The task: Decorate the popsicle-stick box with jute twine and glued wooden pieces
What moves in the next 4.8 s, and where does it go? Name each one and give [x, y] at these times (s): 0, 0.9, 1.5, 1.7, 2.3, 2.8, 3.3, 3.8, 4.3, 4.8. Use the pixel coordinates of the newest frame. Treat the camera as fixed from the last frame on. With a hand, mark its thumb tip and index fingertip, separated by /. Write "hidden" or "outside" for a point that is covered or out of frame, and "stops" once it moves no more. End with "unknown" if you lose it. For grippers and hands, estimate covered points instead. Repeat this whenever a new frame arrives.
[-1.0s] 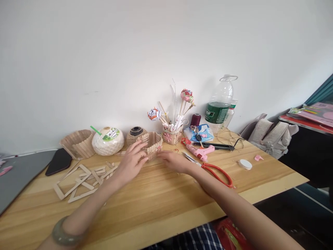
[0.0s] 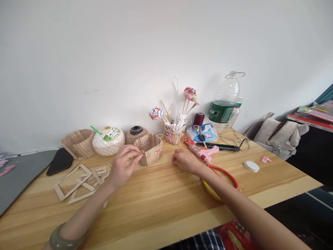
short popsicle stick: [137, 156] hidden hidden hidden hidden [160, 185] stops
left hand: [140, 156]/[143, 157] [161, 181]/[166, 181] [160, 177]/[164, 179] [159, 176]/[164, 179] [159, 177]/[157, 179] [158, 187]/[159, 188] [158, 177]/[156, 177] stops
right hand: [175, 161]/[174, 163] [180, 161]/[177, 163] [180, 159]/[178, 161] [177, 163]/[177, 165] [161, 178]/[161, 182] [184, 168]/[183, 170] [195, 164]/[195, 169] [189, 158]/[186, 160] [191, 163]/[191, 168] [189, 160]/[186, 162]

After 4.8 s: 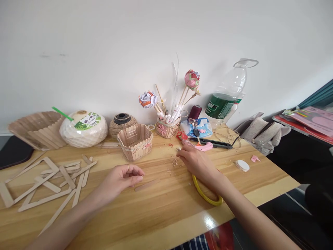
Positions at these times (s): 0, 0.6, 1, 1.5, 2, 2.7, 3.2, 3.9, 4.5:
red and yellow scissors: [204, 182] [204, 182] [204, 182] [204, 182] [204, 182] [206, 172] [236, 176] [228, 166] [222, 170]
right hand: [182, 156]/[178, 159] [189, 158]/[187, 162] [188, 159]/[186, 162] [180, 154]/[174, 156] [187, 156]/[186, 155] [210, 178]/[208, 170] [234, 177]/[236, 178] [209, 169]/[205, 169] [186, 176]/[186, 181]

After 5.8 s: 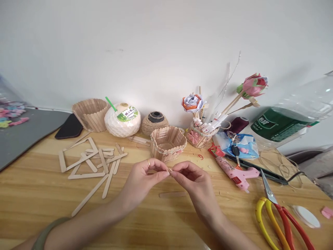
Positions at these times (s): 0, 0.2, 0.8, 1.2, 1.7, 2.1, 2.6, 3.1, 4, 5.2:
popsicle-stick box with pink decoration: [169, 143] [169, 143] [169, 143] [169, 143] [169, 143] [169, 143] [169, 143] [169, 143] [169, 143] [171, 161]
small piece of jute twine: [170, 170] [170, 170] [169, 173] [170, 173] [170, 174] [170, 172] [169, 173] [167, 174] [169, 171] [170, 178]
left hand: [168, 172]/[167, 172] [168, 171]/[167, 172] [170, 172]/[167, 173] [169, 172]/[171, 171] [170, 173]/[172, 172] [170, 172]/[171, 171] [168, 173]/[168, 175] [166, 172]/[167, 175] [168, 172]/[169, 171] [165, 171]/[166, 162]
right hand: [171, 172]/[174, 173] [171, 172]/[175, 170] [169, 177]/[174, 173] [168, 180]/[175, 174] [169, 179]/[179, 178] [168, 177]/[179, 176] [168, 177]/[180, 176] [166, 177]/[170, 175] [170, 174]/[170, 179] [172, 180]/[174, 186]

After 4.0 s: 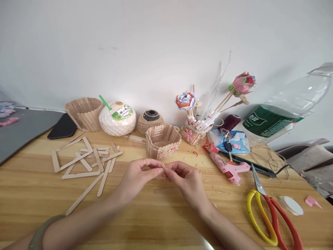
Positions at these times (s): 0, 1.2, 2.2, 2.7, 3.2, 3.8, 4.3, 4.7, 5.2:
popsicle-stick box with pink decoration: [163, 141] [165, 158] [165, 158] [164, 157] [161, 151] [160, 152] [163, 156] [151, 150] [160, 149]
small piece of jute twine: [164, 167] [164, 173] [163, 172] [163, 172] [163, 168] [162, 170] [167, 173] [176, 161] hidden
left hand: [162, 168]/[163, 167] [159, 166]/[160, 158] [160, 167]/[160, 153] [159, 167]/[158, 153] [156, 160]/[154, 149] [153, 148]/[153, 144] [157, 153]/[158, 148] [146, 149]/[143, 141] [146, 156]/[149, 157]
right hand: [164, 169]/[164, 174] [166, 175]/[168, 181] [167, 175]/[168, 181] [166, 174]/[166, 179] [166, 170]/[166, 175] [164, 173]/[164, 176] [168, 172]/[167, 175] [180, 165]/[177, 166] [188, 165]/[185, 169]

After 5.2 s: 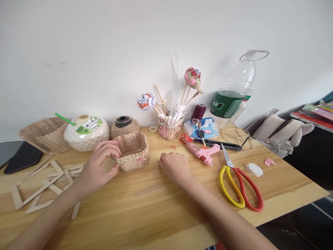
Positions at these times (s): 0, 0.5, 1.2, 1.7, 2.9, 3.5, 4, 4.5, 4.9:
popsicle-stick holder with paper flowers: [170, 128] [170, 128] [169, 128] [164, 128] stops
left hand: [118, 162]/[119, 161] [120, 167]/[126, 159] [126, 165]/[128, 163] [127, 164]/[128, 162] unknown
right hand: [165, 159]/[164, 164] [152, 163]/[156, 156] [169, 147]/[165, 140] [163, 151]/[155, 143] [147, 170]/[144, 146] [140, 175]/[140, 143] [146, 169]/[139, 144] [144, 170]/[137, 145] [143, 169]/[137, 144]

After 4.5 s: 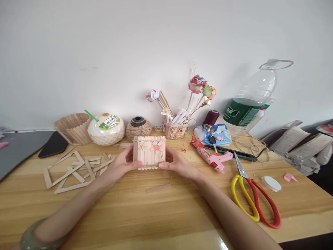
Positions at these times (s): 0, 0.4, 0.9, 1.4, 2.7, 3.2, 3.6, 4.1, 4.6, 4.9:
popsicle-stick box with pink decoration: [149, 152] [148, 152] [146, 152] [144, 153] [142, 152] [145, 150] [152, 143] [155, 142] stops
left hand: [144, 161]/[144, 141] [144, 160]/[144, 144] [137, 153]/[134, 148] [134, 148]/[134, 151] [127, 144]/[126, 147] [120, 141]/[120, 153] [131, 148]/[133, 147] [133, 149]/[133, 148] [133, 151]/[134, 150] [134, 151]/[134, 150]
right hand: [159, 168]/[151, 145] [158, 167]/[151, 144] [156, 167]/[150, 145] [153, 169]/[148, 145] [154, 168]/[148, 146] [155, 163]/[151, 144] [157, 160]/[159, 138] [167, 158]/[164, 142] [180, 150]/[173, 146] [184, 150]/[176, 148]

